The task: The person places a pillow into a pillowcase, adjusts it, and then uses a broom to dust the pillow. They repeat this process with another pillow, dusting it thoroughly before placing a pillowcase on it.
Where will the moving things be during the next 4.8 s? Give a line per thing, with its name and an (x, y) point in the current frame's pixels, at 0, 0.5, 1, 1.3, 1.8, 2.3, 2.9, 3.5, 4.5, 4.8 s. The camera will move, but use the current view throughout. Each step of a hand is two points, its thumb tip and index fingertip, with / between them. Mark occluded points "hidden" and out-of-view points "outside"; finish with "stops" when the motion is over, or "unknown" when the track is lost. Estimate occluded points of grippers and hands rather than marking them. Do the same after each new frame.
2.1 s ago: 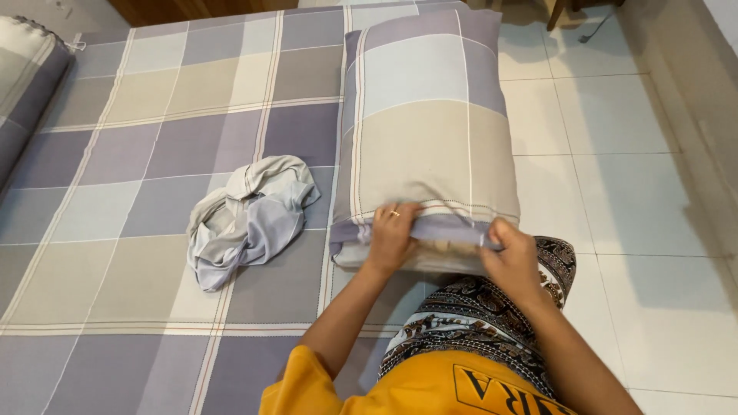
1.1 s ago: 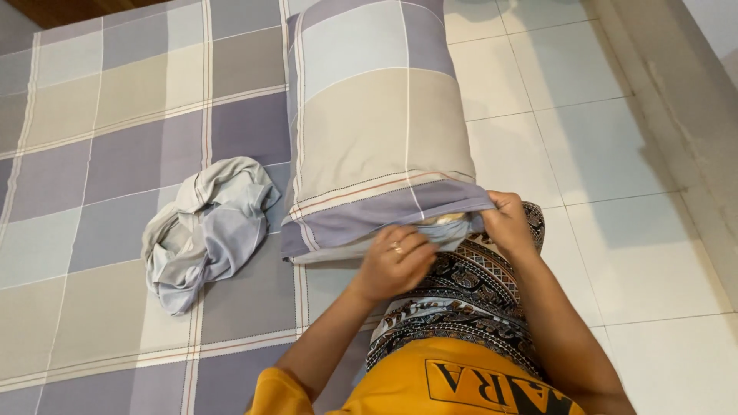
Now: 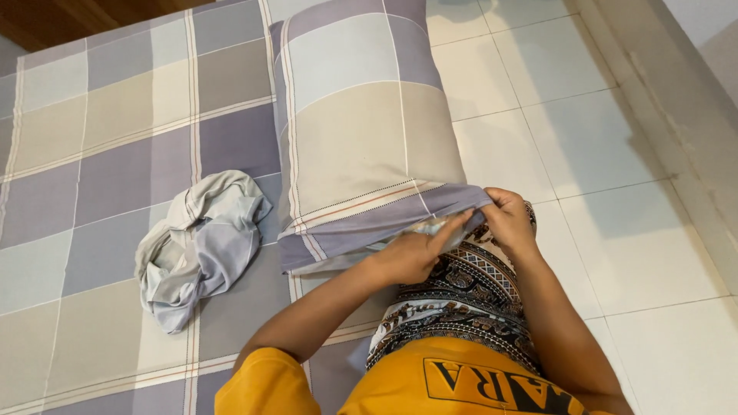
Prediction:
left hand: (434, 262)/(464, 210) (442, 248)/(471, 249) (452, 234)/(478, 209) (458, 262)/(460, 236) (453, 262)/(472, 237) (390, 236)/(401, 214) (289, 233)/(286, 219) (334, 208)/(330, 204) (260, 222)/(244, 208) (264, 271)/(264, 230)
right hand: (474, 197)/(470, 208) (483, 191)/(474, 200) (485, 191)/(475, 201) (483, 195)/(477, 203) (490, 196)/(485, 200) (417, 247)/(422, 240) (363, 229)/(363, 225) (351, 227)/(345, 221) (389, 258)/(386, 251) (450, 184)/(464, 172)

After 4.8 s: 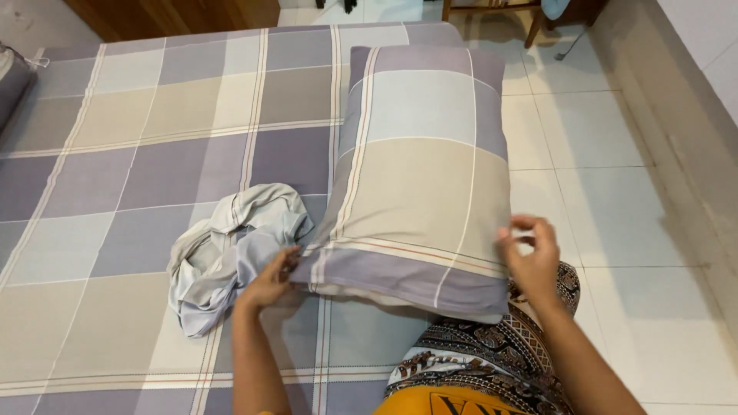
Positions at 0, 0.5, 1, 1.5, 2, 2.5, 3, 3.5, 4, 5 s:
pillow in checkered pillowcase: (417, 175) (443, 173) (350, 151) (439, 175) (462, 186) stops
straw stick broom: hidden hidden hidden hidden hidden hidden outside outside outside (472, 170)
left hand: (295, 290)/(301, 249) (388, 185)/(360, 163) (368, 245)/(377, 215) (439, 251)/(438, 187) (407, 212)/(378, 174) (480, 135)/(466, 101) (417, 122)/(394, 102) (467, 164)/(451, 134) (546, 158)/(546, 132) (360, 256)/(331, 265)
right hand: (500, 231)/(514, 221) (503, 212)/(526, 193) (408, 218)/(407, 201) (504, 203)/(523, 195) (437, 209)/(465, 176) (456, 233)/(460, 204) outside outside outside (537, 223)/(528, 222)

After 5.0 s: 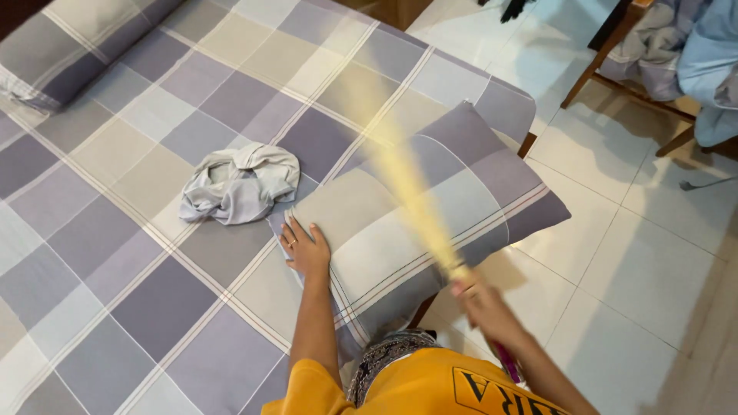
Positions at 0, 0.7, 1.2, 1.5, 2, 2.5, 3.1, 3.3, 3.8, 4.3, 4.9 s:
straw stick broom: (421, 207) (446, 252) (547, 182) (595, 197) (581, 233) (595, 201) (592, 188) (584, 188) (596, 191) (587, 188) (501, 174)
left hand: (313, 225)/(291, 219) (311, 230)/(288, 222) (317, 224)/(299, 214) (437, 222)/(420, 184) (472, 203)/(466, 182) (480, 220)/(471, 218) (445, 215)/(434, 195) (438, 211)/(433, 200) (418, 176)/(408, 173) (431, 201)/(431, 195) (373, 262)/(351, 243)
right hand: (455, 286)/(457, 282) (516, 312)/(523, 306) (537, 267)/(542, 271) (558, 273)/(561, 279) (554, 314)/(555, 317) (570, 283)/(573, 288) (576, 266)/(578, 270) (572, 266)/(575, 268) (580, 261)/(583, 266) (575, 257)/(577, 260) (552, 235)/(557, 237)

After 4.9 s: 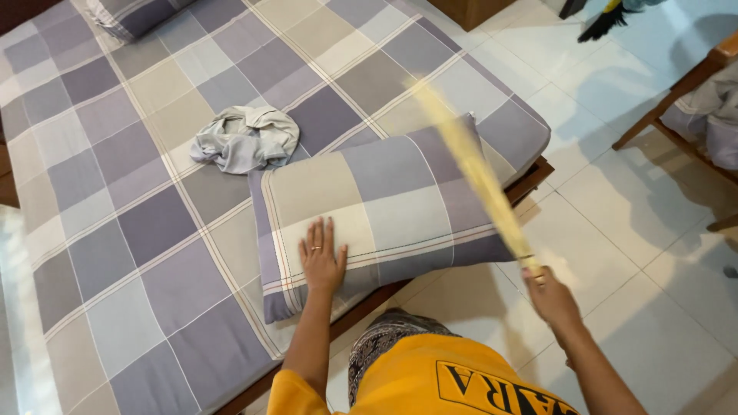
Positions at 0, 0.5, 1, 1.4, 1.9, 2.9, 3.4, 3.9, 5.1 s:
pillow in checkered pillowcase: (378, 217) (376, 224) (393, 224) (358, 204) (281, 83) outside stops
straw stick broom: (490, 196) (522, 161) (522, 109) (473, 58) outside (391, 108) (393, 162) (443, 206) outside
left hand: (343, 243)/(329, 220) (280, 245)/(253, 244) (275, 257)/(285, 269) (259, 267)/(266, 277) (182, 127)/(176, 153) (326, 195)/(308, 184) (340, 223)/(321, 208) (419, 230)/(412, 207) outside
right hand: (523, 272)/(532, 277) (507, 239)/(516, 240) (506, 189)/(512, 194) (472, 145)/(477, 148) (383, 22)/(388, 17) unknown

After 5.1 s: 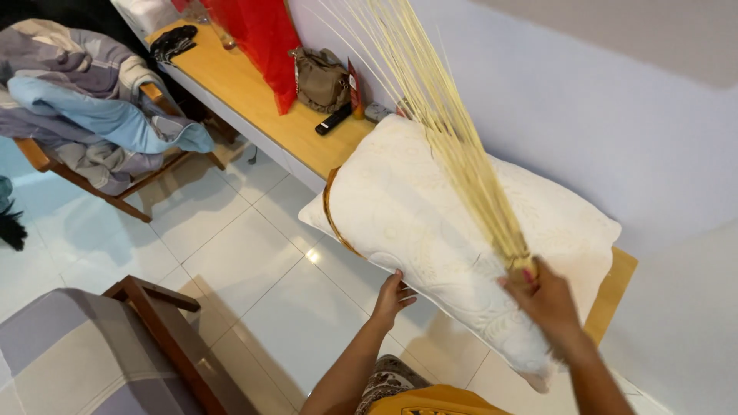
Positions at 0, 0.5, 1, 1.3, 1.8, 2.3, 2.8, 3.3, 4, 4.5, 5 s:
straw stick broom: (482, 190) (443, 151) (434, 142) (439, 141) (444, 136) (421, 151) (281, 189) outside (203, 313) outside outside
white embroidered pillow: (461, 242) (462, 237) (456, 223) (467, 223) (479, 226) (451, 240) (287, 298) outside outside outside outside
left hand: (399, 269)/(409, 276) (407, 253)/(400, 263) (413, 251)/(410, 255) (418, 246)/(413, 247) (410, 242)/(419, 255) (394, 266)/(403, 269) (246, 312)/(259, 305) outside outside outside outside
right hand: (500, 281)/(516, 270) (475, 192)/(499, 176) (473, 188)/(496, 181) (478, 187)/(504, 176) (478, 185)/(507, 171) (474, 217)/(505, 204) (329, 254)/(355, 234) outside (190, 375)/(224, 313) outside outside

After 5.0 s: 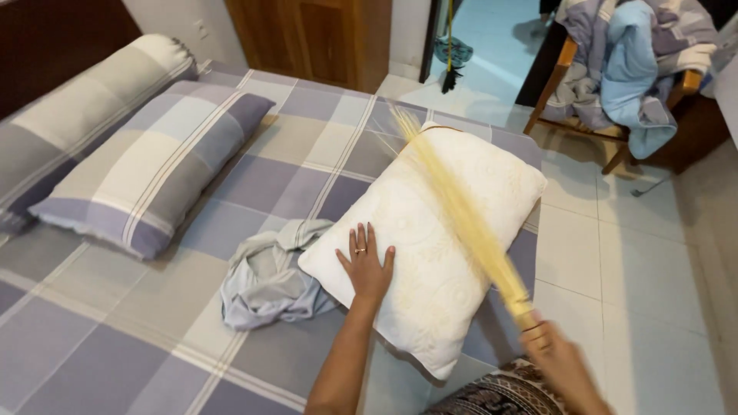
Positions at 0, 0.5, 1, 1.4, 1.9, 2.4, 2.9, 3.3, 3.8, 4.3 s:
straw stick broom: (479, 242) (494, 240) (539, 259) (679, 262) (621, 286) (655, 334) (660, 272) (487, 228) (508, 265) (526, 236)
white embroidered pillow: (429, 236) (429, 236) (429, 236) (429, 236) (429, 236) (426, 229) (417, 220) stops
left hand: (393, 248)/(370, 224) (393, 251)/(372, 227) (394, 253)/(373, 228) (393, 255)/(373, 231) (372, 261)/(350, 239) (341, 245)/(307, 232) (360, 242)/(334, 226) (356, 243)/(331, 227) (358, 247)/(335, 230) (354, 252)/(331, 235)
right hand: (526, 338)/(532, 325) (519, 313)/(528, 311) (526, 322)/(529, 330) (549, 314)/(556, 312) (520, 336)/(530, 334) (545, 367)/(549, 345) (641, 349)/(601, 325) (507, 337)/(504, 335) (499, 328)/(490, 340) (505, 312)/(501, 314)

